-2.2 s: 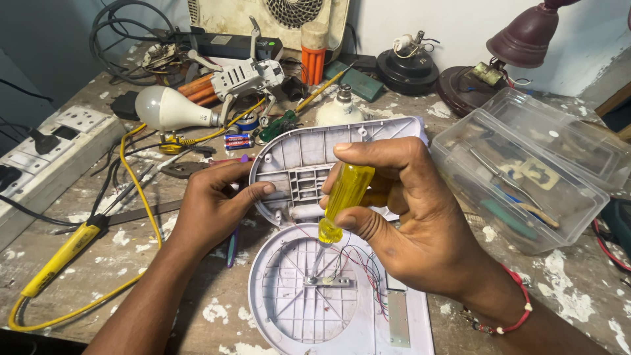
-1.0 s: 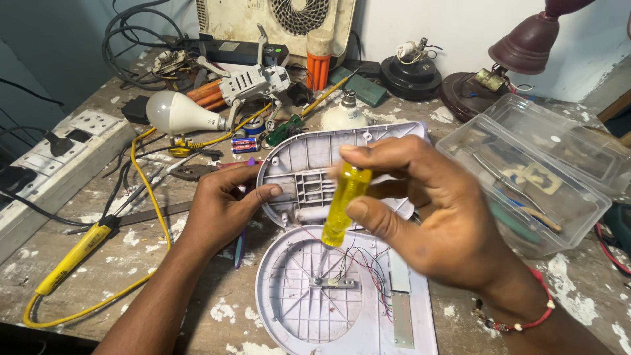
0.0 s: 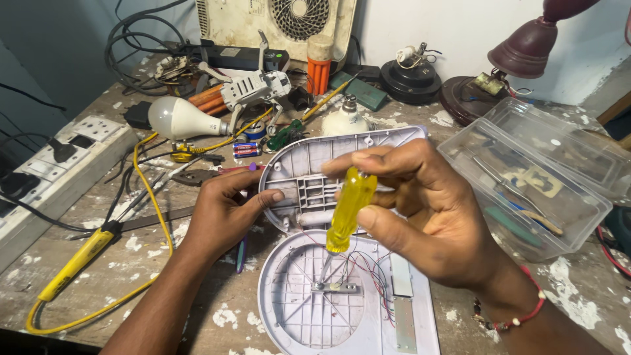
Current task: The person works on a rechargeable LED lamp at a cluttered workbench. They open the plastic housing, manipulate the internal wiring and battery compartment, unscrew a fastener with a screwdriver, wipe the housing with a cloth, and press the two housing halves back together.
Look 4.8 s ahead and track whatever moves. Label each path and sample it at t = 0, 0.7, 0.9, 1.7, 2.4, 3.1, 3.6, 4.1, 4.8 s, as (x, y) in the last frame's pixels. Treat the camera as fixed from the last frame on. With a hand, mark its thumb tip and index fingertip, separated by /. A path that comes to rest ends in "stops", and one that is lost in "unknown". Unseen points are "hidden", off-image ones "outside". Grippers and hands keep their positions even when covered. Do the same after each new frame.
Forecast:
yellow-handled screwdriver: (345, 220) (351, 225) (352, 229) (348, 232) (353, 234) (356, 238) (355, 225) (340, 228) (346, 231)
right hand: (369, 220)/(371, 175) (380, 213)/(388, 180) (379, 217)/(390, 187) (370, 231)/(393, 189) (373, 233)/(370, 193) (381, 242)/(378, 199) (353, 225)/(354, 167) (359, 228)/(339, 175) (344, 250)/(343, 185)

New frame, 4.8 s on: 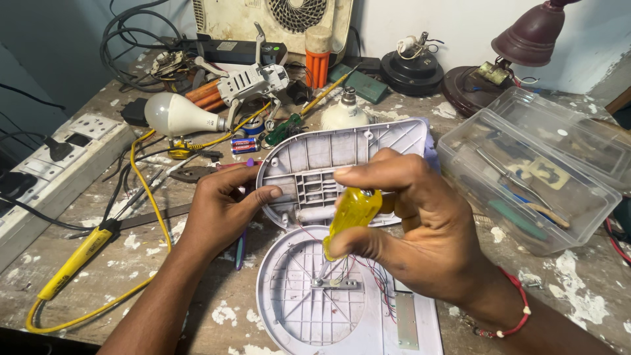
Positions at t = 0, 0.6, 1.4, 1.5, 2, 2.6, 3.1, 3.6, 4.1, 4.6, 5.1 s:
yellow-handled screwdriver: (345, 227) (351, 228) (350, 227) (351, 226) (346, 225) (349, 244) (349, 229) (345, 228) (351, 222) (352, 217) (348, 216)
right hand: (343, 246)/(342, 179) (359, 222)/(383, 179) (359, 220)/(347, 185) (355, 232)/(351, 185) (353, 237)/(327, 166) (353, 266)/(339, 210) (360, 241)/(330, 158) (349, 239)/(335, 178) (352, 231)/(338, 150) (346, 225)/(337, 157) (354, 220)/(333, 156)

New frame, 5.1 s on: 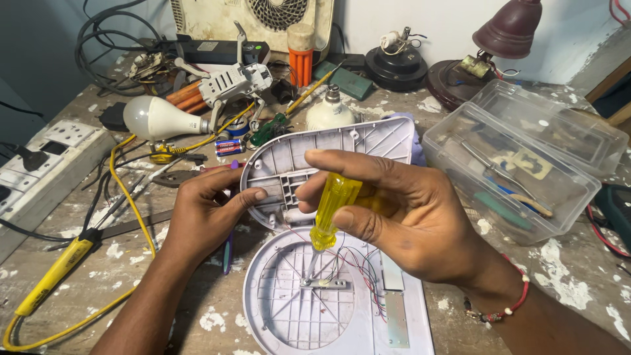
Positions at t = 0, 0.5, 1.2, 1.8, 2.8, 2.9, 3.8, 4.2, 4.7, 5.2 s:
yellow-handled screwdriver: (330, 217) (327, 223) (317, 228) (322, 219) (329, 243) (328, 240) (331, 233) (333, 219) (484, 88) (463, 147)
right hand: (336, 220)/(314, 156) (321, 236)/(313, 176) (324, 229)/(311, 173) (315, 233)/(310, 160) (336, 271)/(344, 208) (334, 265)/(330, 198) (348, 239)/(333, 199) (349, 212)/(331, 169) (518, 81)/(556, 57) (471, 161)/(483, 150)

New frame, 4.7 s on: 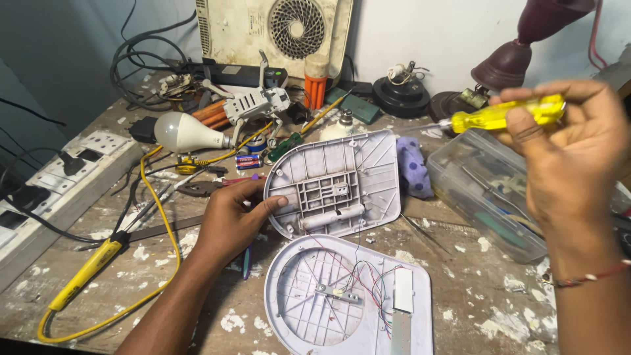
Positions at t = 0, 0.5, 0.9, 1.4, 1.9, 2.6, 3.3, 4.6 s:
yellow-handled screwdriver: (483, 119) (463, 170) (437, 157) (447, 173) stops
purple polka-dot cloth: (413, 168) (413, 168) (413, 168) (403, 167) (326, 184) (389, 163) (443, 251) (443, 251)
purple and green toothbrush: (247, 256) (247, 256) (247, 256) (247, 256) (247, 256) (247, 256) (247, 256) (249, 270)
right hand: (512, 114)/(543, 96) (470, 184)/(481, 174) (428, 167)/(437, 157) (423, 147)/(433, 141) (324, 225)/(313, 211) (423, 178)/(405, 168) (561, 191)/(553, 178) (248, 264)/(268, 256)

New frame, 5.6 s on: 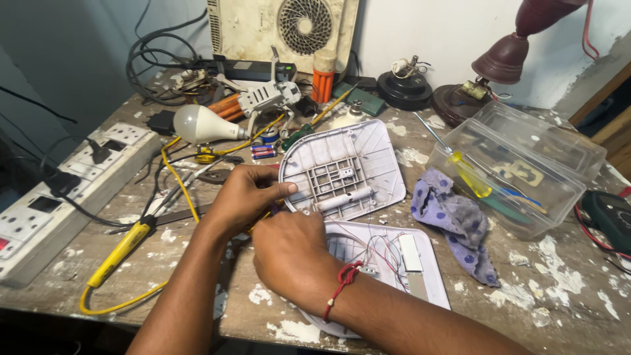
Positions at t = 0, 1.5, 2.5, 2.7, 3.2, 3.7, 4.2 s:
purple and green toothbrush: hidden (363, 195) (378, 194) (376, 193) (390, 189) stops
right hand: (267, 252)/(275, 253) (387, 194)/(379, 185) (401, 195)/(395, 184) (400, 194)/(391, 184) (413, 191)/(410, 181) stops

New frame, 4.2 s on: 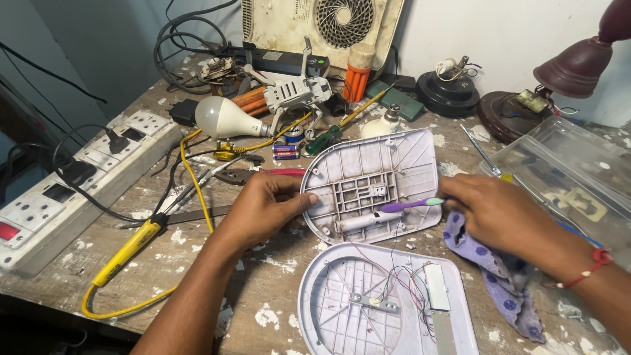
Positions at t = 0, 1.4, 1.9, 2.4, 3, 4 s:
purple and green toothbrush: (426, 202) (419, 183) (404, 194) (365, 201) (413, 234) (378, 317)
right hand: (447, 204)/(445, 194) (456, 195)/(444, 178) (431, 201)/(420, 191) (409, 201)/(380, 189) (446, 240)/(434, 225) (401, 333)/(400, 318)

